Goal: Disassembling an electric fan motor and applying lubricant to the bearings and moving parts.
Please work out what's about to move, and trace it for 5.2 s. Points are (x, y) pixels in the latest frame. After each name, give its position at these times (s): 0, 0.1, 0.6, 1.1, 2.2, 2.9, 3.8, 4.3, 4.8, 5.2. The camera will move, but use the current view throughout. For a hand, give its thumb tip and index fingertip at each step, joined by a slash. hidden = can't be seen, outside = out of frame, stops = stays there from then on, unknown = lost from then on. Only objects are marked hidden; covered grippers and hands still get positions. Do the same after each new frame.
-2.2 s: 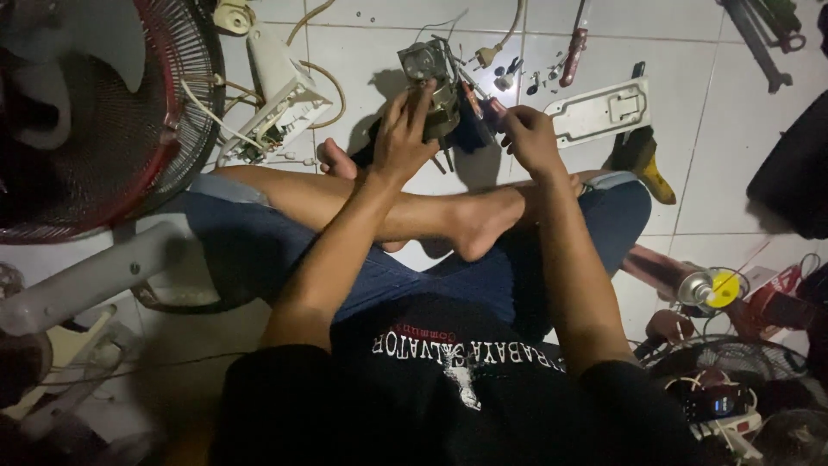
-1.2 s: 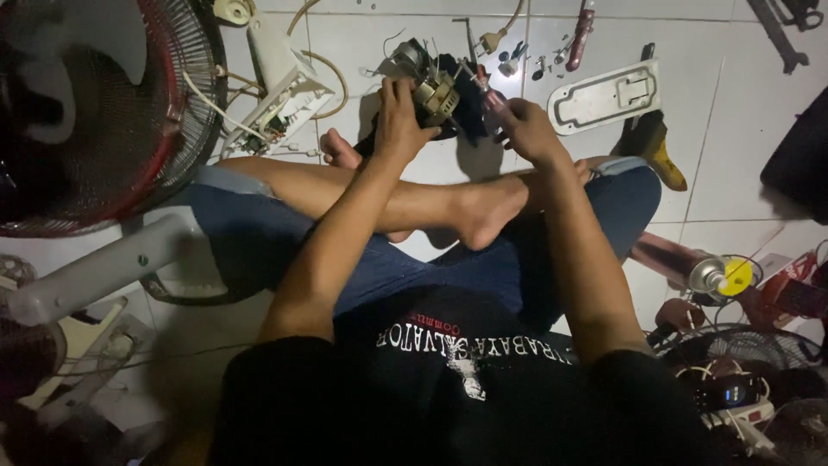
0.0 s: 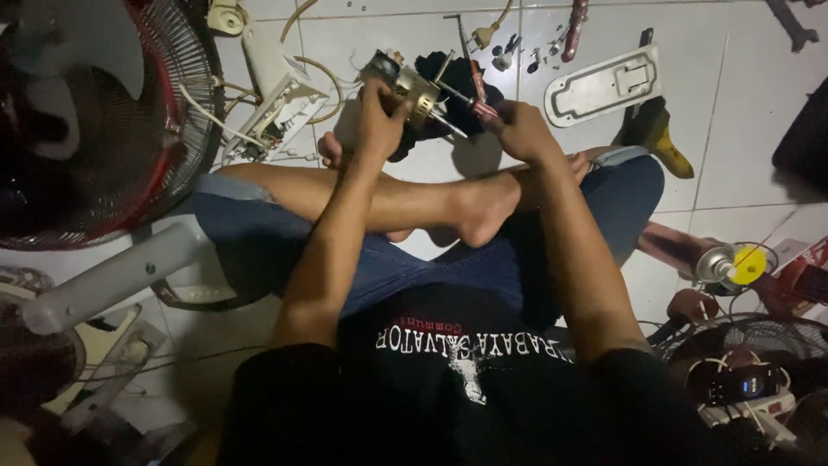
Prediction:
metal fan motor: (415, 95) (414, 98) (422, 107) (424, 107) (423, 113) (421, 114) (424, 112) (421, 105) (418, 109) (418, 114)
left hand: (406, 107)/(389, 93) (404, 111)/(381, 89) (415, 85)/(426, 74) (411, 96)/(411, 88) (408, 97)/(408, 97) (404, 99)/(406, 95) (406, 95)/(408, 91) (386, 79)/(377, 69) (384, 73)/(389, 109) (389, 86)/(397, 94)
right hand: (486, 117)/(492, 124) (490, 124)/(491, 120) (488, 128)/(488, 115) (496, 122)/(492, 107) (500, 118)/(494, 99) (497, 117)/(498, 101) (500, 113)/(499, 95) (498, 110)/(496, 105) stops

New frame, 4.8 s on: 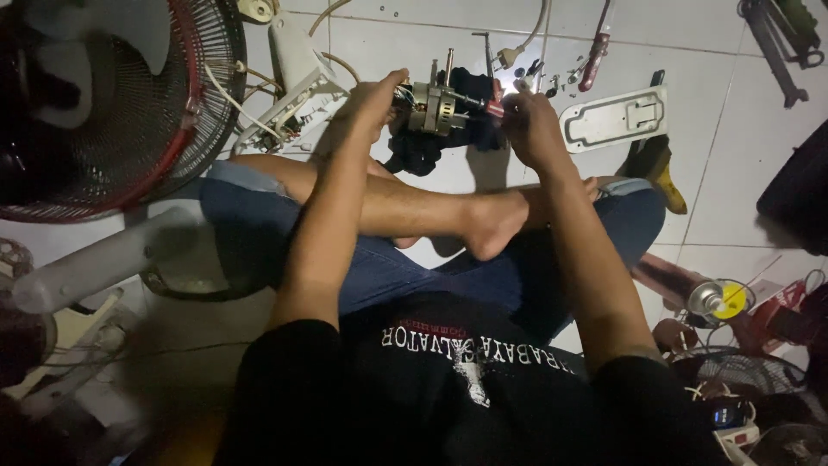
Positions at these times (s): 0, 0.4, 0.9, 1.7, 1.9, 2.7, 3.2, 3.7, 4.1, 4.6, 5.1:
metal fan motor: (431, 109) (430, 114) (433, 110) (432, 111) (434, 110) (445, 110) (429, 100) (421, 114) (424, 124) (457, 127) (447, 129)
red-handled screwdriver: (493, 109) (496, 117) (494, 136) (496, 137) (498, 137) (505, 146) (515, 146) (512, 144) (513, 144) (504, 147) (506, 151)
left hand: (403, 69)/(402, 106) (405, 83)/(412, 92) (423, 111)/(411, 79) (421, 89)/(417, 82) (420, 85)/(417, 87) (449, 105)/(438, 90) (442, 103)/(435, 90) (433, 112)/(418, 101) (436, 119)/(418, 107) (475, 114)/(451, 84) (459, 95)/(444, 100)
right hand: (505, 123)/(505, 109) (508, 132)/(506, 113) (510, 148)/(507, 142) (509, 150)/(509, 141) (516, 150)/(505, 143) (522, 160)/(515, 143) (532, 165)/(525, 146) (535, 163)/(523, 152) (536, 164)/(527, 151) (517, 163)/(518, 148) (522, 154)/(518, 146)

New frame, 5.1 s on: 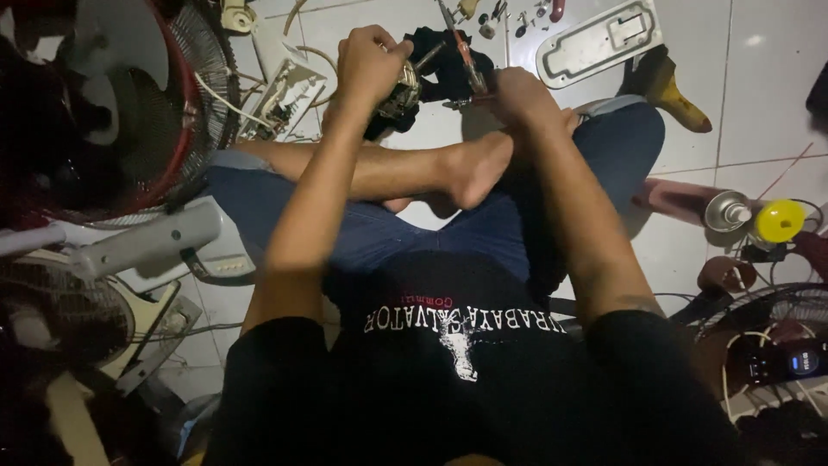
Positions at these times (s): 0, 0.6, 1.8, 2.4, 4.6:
metal fan motor: (401, 85) (392, 81) (383, 85) stops
red-handled screwdriver: (481, 100) hidden (431, 112) stops
red lubricant spray can: (696, 205) (696, 205) (585, 149) (432, 159) (434, 160)
left hand: (404, 46)/(392, 56) (397, 33)/(377, 40) (390, 39)/(374, 37) (386, 47)/(378, 43) (391, 46)/(387, 50)
right hand: (495, 98)/(492, 91) (481, 84)/(481, 63) (567, 139)/(637, 97) (407, 130)/(422, 85) (416, 140)/(425, 94)

